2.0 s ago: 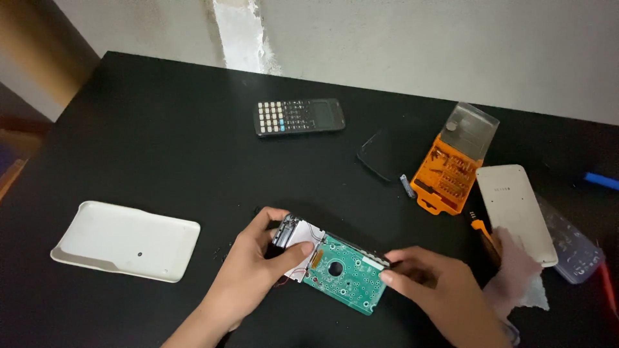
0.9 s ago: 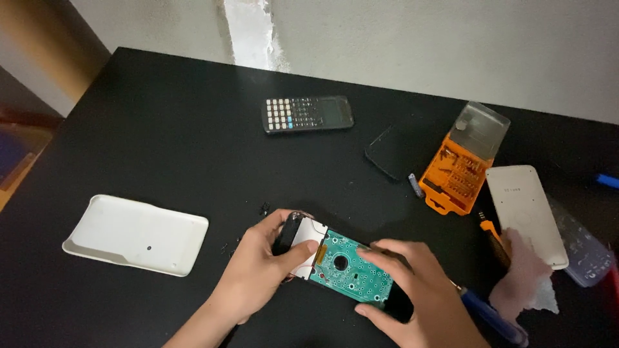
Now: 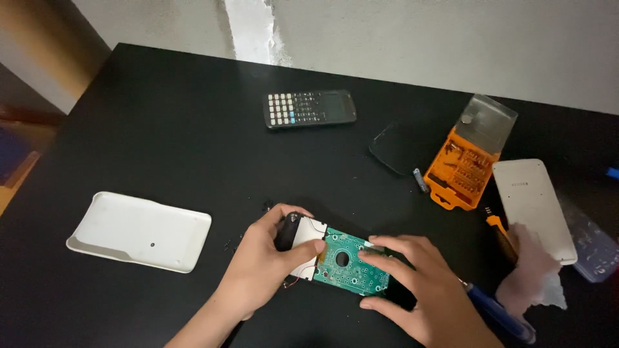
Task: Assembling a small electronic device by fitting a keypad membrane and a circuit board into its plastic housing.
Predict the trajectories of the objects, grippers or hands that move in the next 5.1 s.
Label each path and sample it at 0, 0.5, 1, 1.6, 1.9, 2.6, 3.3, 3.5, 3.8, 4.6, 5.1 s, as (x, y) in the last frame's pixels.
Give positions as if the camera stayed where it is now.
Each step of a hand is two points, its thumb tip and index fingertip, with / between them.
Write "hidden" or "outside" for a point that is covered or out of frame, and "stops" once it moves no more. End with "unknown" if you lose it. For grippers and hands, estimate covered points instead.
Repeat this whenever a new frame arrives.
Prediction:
green circuit board with black calculator housing: (342, 260) (341, 261) (340, 273) (336, 269) (334, 269) (328, 271) (338, 268) (337, 267) (336, 265) (308, 239) (328, 253)
left hand: (322, 243)/(315, 224) (322, 241)/(316, 224) (324, 247)/(320, 232) (323, 241)/(310, 246) (322, 244)/(318, 230) (321, 242)/(313, 245) (327, 248)/(323, 234) (325, 249)/(306, 247) (304, 218)/(321, 235) (287, 203)/(319, 226) (290, 213)/(318, 214)
right hand: (363, 303)/(360, 252) (367, 307)/(360, 255) (333, 242)/(325, 223) (303, 226)/(294, 219) (298, 229)/(284, 217) (301, 231)/(293, 218) (302, 231)/(301, 212) (307, 213)/(303, 200) (335, 251)/(332, 236) (290, 281)/(293, 275) (291, 260)/(294, 254)

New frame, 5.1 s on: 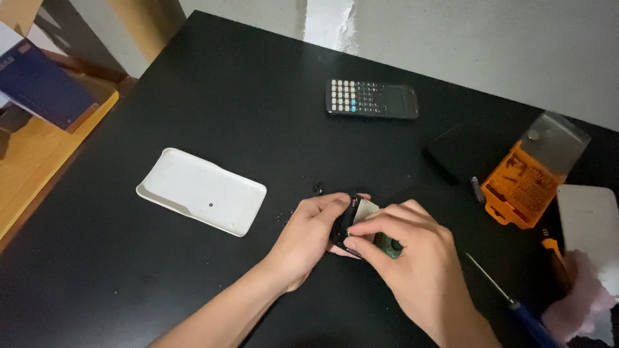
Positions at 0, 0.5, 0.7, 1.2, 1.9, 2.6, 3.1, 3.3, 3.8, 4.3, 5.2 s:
green circuit board with black calculator housing: (383, 241) (364, 211) (364, 215) (405, 247) (413, 246) (414, 242) (410, 242) (409, 243) (409, 247) (406, 239) (401, 246)
left hand: (349, 197)/(373, 202) (349, 197)/(374, 208) (351, 197)/(373, 202) (363, 242)/(387, 195) (372, 244)/(391, 191) (372, 235)/(387, 187) (385, 247)/(388, 206) (382, 248)/(390, 205) (383, 248)/(390, 222) (381, 245)/(381, 185) (384, 230)/(377, 211)
right hand: (348, 241)/(352, 236) (343, 237)/(341, 232) (355, 245)/(341, 232) (460, 211)/(449, 188) (469, 252)/(455, 246) (460, 255)/(449, 249) (434, 270)/(436, 252) (435, 271)/(430, 249) (430, 265)/(427, 245) (450, 260)/(437, 251) (438, 269)/(438, 288)

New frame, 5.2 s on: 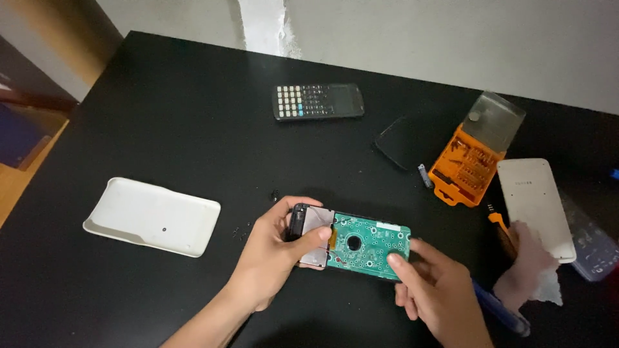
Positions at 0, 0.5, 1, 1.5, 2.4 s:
green circuit board with black calculator housing: (350, 242) (351, 243) (353, 246) (362, 269) (368, 268)
left hand: (328, 230)/(323, 211) (328, 233)/(323, 211) (328, 233)/(323, 215) (341, 256)/(340, 232) (329, 238)/(334, 211)
right hand: (389, 257)/(391, 276) (392, 257)/(382, 260) (417, 240)/(412, 276) (380, 298)/(384, 239) (369, 309)/(377, 254)

